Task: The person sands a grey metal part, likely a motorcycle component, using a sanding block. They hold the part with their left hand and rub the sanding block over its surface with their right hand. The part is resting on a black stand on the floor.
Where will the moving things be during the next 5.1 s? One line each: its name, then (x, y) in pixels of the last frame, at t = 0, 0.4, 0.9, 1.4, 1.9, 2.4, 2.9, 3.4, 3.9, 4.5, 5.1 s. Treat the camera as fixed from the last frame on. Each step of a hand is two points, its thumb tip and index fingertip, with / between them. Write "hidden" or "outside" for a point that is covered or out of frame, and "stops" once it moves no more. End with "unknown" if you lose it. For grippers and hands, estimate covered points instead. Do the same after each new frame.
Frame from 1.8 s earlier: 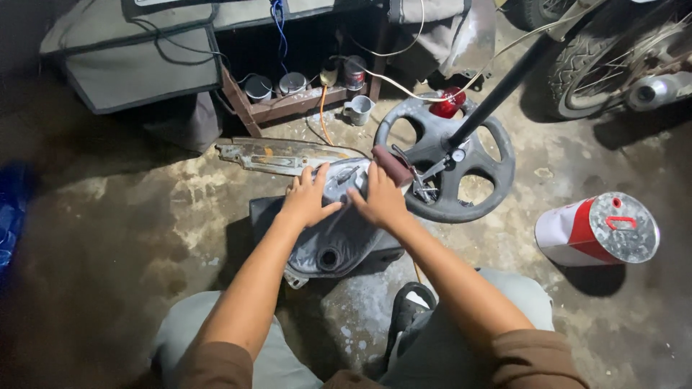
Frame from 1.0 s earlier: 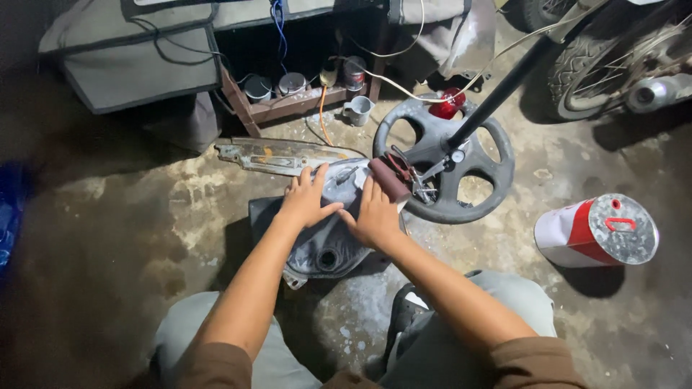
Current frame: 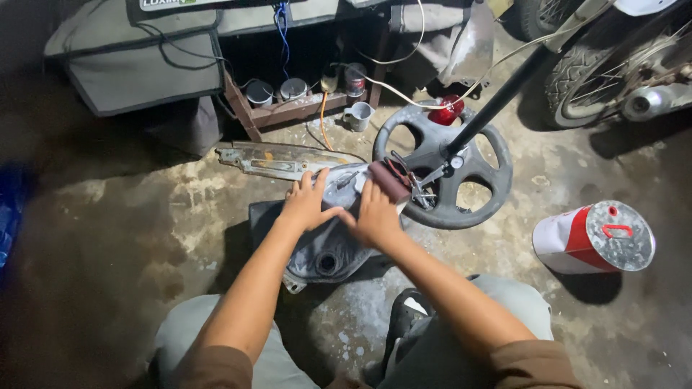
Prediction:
maroon sandpaper roll: (389, 183) (387, 184) (404, 178) (398, 195) (409, 187) (407, 191) (403, 175) (402, 170) (384, 179) (381, 182) (389, 175)
right hand: (343, 210)/(372, 179) (342, 215)/(370, 182) (353, 204)/(385, 176) (347, 219)/(380, 191) (358, 203)/(391, 182) (357, 206)/(386, 187) (357, 192)/(383, 174) (358, 193)/(380, 171) (347, 214)/(368, 180) (340, 214)/(365, 181) (347, 214)/(371, 178)

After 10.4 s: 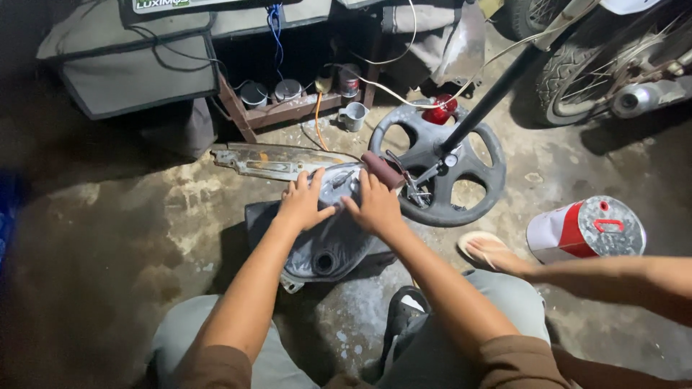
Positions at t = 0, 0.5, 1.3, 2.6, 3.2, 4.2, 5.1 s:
maroon sandpaper roll: (383, 170) (368, 175) (377, 169) (374, 171) (368, 177) (370, 181) (376, 174)
right hand: (344, 202)/(363, 175) (332, 209)/(350, 178) (341, 204)/(358, 174) (337, 205)/(355, 175) (333, 209)/(351, 179) (332, 215)/(352, 182) (336, 209)/(358, 177)

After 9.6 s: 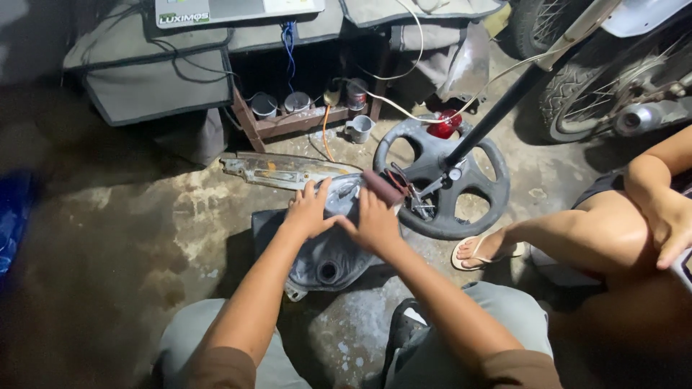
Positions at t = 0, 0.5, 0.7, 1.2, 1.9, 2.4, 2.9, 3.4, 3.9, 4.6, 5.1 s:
right hand: (342, 217)/(365, 187) (345, 215)/(367, 186) (337, 219)/(364, 191) (343, 215)/(366, 186) (346, 213)/(369, 183) (340, 222)/(363, 189) (345, 212)/(367, 181) (337, 221)/(360, 190) (345, 213)/(363, 183) (352, 206)/(365, 180) (358, 209)/(369, 180)

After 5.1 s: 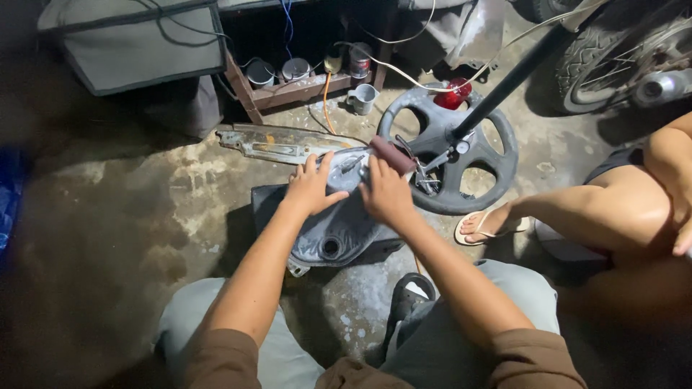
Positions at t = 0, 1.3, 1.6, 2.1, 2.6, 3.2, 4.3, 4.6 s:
maroon sandpaper roll: (391, 156) (386, 146) (384, 145) (374, 148) (382, 154) (384, 153) stops
right hand: (360, 189)/(371, 158) (352, 189)/(364, 156) (343, 197)/(361, 151) (341, 202)/(358, 151) (337, 198)/(365, 155) (338, 192)/(366, 154) (344, 181)/(370, 150) (345, 182)/(369, 151)

